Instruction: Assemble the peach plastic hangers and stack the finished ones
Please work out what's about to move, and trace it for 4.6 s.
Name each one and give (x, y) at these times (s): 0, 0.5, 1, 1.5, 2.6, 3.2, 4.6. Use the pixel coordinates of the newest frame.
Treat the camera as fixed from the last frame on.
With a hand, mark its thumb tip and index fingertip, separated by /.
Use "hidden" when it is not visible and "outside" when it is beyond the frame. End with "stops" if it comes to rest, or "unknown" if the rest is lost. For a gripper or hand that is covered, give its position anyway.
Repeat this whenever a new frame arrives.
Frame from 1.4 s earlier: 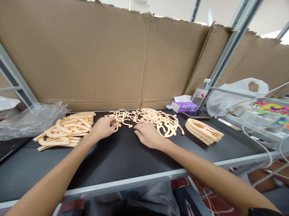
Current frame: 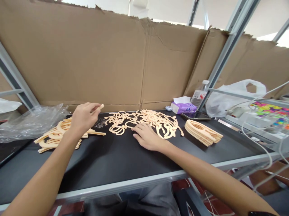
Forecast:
peach slotted hanger arm: (99, 108) (106, 115) (117, 131) (118, 133) (119, 135) (125, 132) (125, 129)
peach hanger hook: (129, 123) (129, 123) (129, 123) (129, 123) (137, 123) (136, 113) (140, 114)
left hand: (100, 109)/(102, 107) (108, 107)/(108, 102) (125, 123)/(126, 116) (127, 125)/(128, 120) (130, 131)/(130, 130) (131, 134)/(131, 133) (126, 120)/(119, 115)
right hand: (134, 135)/(131, 131) (134, 132)/(133, 134) (134, 133)/(133, 136) (133, 133)/(134, 135) (136, 124)/(137, 125) stops

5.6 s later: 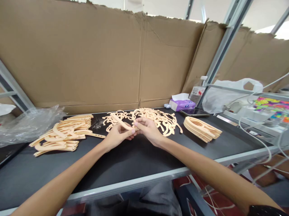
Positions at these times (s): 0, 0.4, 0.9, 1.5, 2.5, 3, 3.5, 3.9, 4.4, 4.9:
peach slotted hanger arm: (123, 124) (120, 123) (121, 124) (121, 124) (118, 125) stops
peach hanger hook: (136, 112) (137, 112) (135, 114) (134, 123) (135, 116) (134, 119) (133, 122) stops
left hand: (137, 131)/(134, 131) (133, 129)/(129, 127) (132, 131)/(132, 127) (132, 131)/(132, 127) (131, 130)/(130, 129) (131, 131)/(129, 130) (130, 134)/(129, 133) stops
right hand: (133, 122)/(135, 124) (135, 120)/(136, 122) (133, 123)/(134, 124) (132, 126)/(130, 126) (131, 124)/(134, 128) (130, 128)/(135, 132) (130, 133)/(134, 134) stops

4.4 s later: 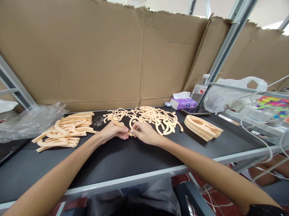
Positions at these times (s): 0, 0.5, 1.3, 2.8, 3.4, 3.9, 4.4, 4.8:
peach slotted hanger arm: (118, 125) (118, 124) (118, 123) (115, 119) (123, 126) (118, 117) hidden hidden
peach hanger hook: (132, 121) (132, 121) (132, 121) (136, 113) (133, 111) (120, 102) (105, 98) (108, 100)
peach slotted hanger arm: (92, 131) (92, 131) (92, 131) (92, 131) (92, 131) (92, 131) (100, 134) (120, 143)
left hand: (130, 132)/(129, 131) (130, 133)/(129, 132) (130, 131)/(128, 132) (128, 122)/(128, 122) (123, 116)/(124, 113) (122, 116)/(123, 120) (107, 110)/(109, 110) (110, 112)/(112, 111)
right hand: (131, 131)/(133, 133) (131, 131)/(134, 133) (132, 130)/(133, 133) (132, 122)/(133, 125) (133, 123)/(132, 127) (131, 127)/(129, 127) (102, 150)/(100, 137) (123, 139)/(126, 138)

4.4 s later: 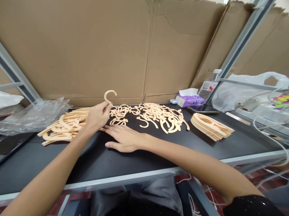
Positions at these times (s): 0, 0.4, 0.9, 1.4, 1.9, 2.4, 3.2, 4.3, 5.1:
peach hanger hook: (108, 93) (111, 95) (121, 100) (123, 103) (122, 102) (122, 102) (128, 115) (130, 114) (131, 115)
peach slotted hanger arm: (103, 130) (124, 140) (130, 128) (139, 116) (141, 116) (148, 113) stops
left hand: (110, 106)/(112, 106) (113, 107)/(115, 107) (125, 114)/(123, 118) (128, 118)/(127, 122) (127, 117)/(126, 122) (128, 117)/(126, 123) (130, 123)/(129, 127) (130, 121)/(131, 122) (129, 121)/(130, 122)
right hand: (105, 146)/(102, 133) (127, 136)/(130, 135) (131, 128)/(132, 130) (140, 118)/(133, 116) (147, 121)/(134, 106) (136, 120)/(135, 109) (136, 116)/(136, 118) stops

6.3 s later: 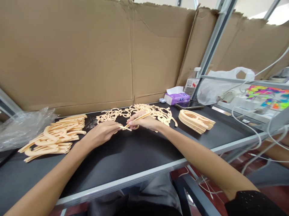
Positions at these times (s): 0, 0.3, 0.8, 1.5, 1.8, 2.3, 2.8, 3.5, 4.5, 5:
peach slotted hanger arm: hidden hidden hidden hidden hidden hidden hidden (106, 116) (96, 149) (90, 145)
peach hanger hook: (126, 128) (127, 130) (129, 129) (130, 129) (130, 128) (122, 121) (121, 121) (107, 102) (116, 126) (116, 128)
peach slotted hanger arm: (138, 119) (139, 118) (140, 118) (141, 118) (141, 119) (138, 120) (136, 116) (124, 120) (127, 132) (126, 129)
left hand: (119, 129)/(124, 130) (120, 130)/(125, 131) (122, 132)/(126, 133) (123, 132)/(124, 135) (123, 133)/(124, 135) (120, 130)/(121, 131) (119, 125)/(119, 129) (113, 116)/(113, 116) (117, 132)/(113, 139) (114, 135)/(113, 139)
right hand: (128, 125)/(127, 124) (130, 125)/(130, 126) (132, 126)/(131, 126) (132, 127)/(130, 128) (132, 128)/(131, 128) (129, 125)/(129, 126) (126, 121)/(126, 121) (127, 122)/(130, 125) (134, 133)/(134, 135) (130, 128)/(135, 133)

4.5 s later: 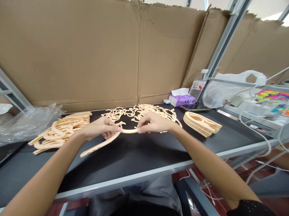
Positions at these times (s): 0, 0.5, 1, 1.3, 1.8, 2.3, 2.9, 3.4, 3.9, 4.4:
peach slotted hanger arm: (101, 145) (95, 142) (99, 129) (109, 133) (121, 131) (130, 123) (136, 123) (131, 126) (126, 138) (131, 140)
peach hanger hook: (121, 124) (121, 126) (126, 128) (129, 130) (139, 136) (145, 135) (149, 126) (141, 125) (141, 126) (146, 126)
peach slotted hanger arm: (131, 131) (130, 128) (129, 121) (137, 119) (145, 115) (149, 112) (156, 106) (149, 106) stops
left hand: (122, 130)/(118, 137) (119, 133)/(117, 137) (117, 124)/(117, 126) (122, 129)/(126, 130) (131, 125)/(133, 130) (133, 126)/(135, 123) (133, 128)/(135, 121) (133, 131)/(134, 123) (135, 132)/(136, 127) (138, 134)/(139, 129)
right hand: (138, 132)/(138, 134) (135, 127)/(139, 132) (135, 121)/(137, 127) (143, 113)/(143, 118) (149, 109)/(150, 114) (154, 105)/(155, 108) (158, 101)/(158, 96) (152, 97)/(152, 94) stops

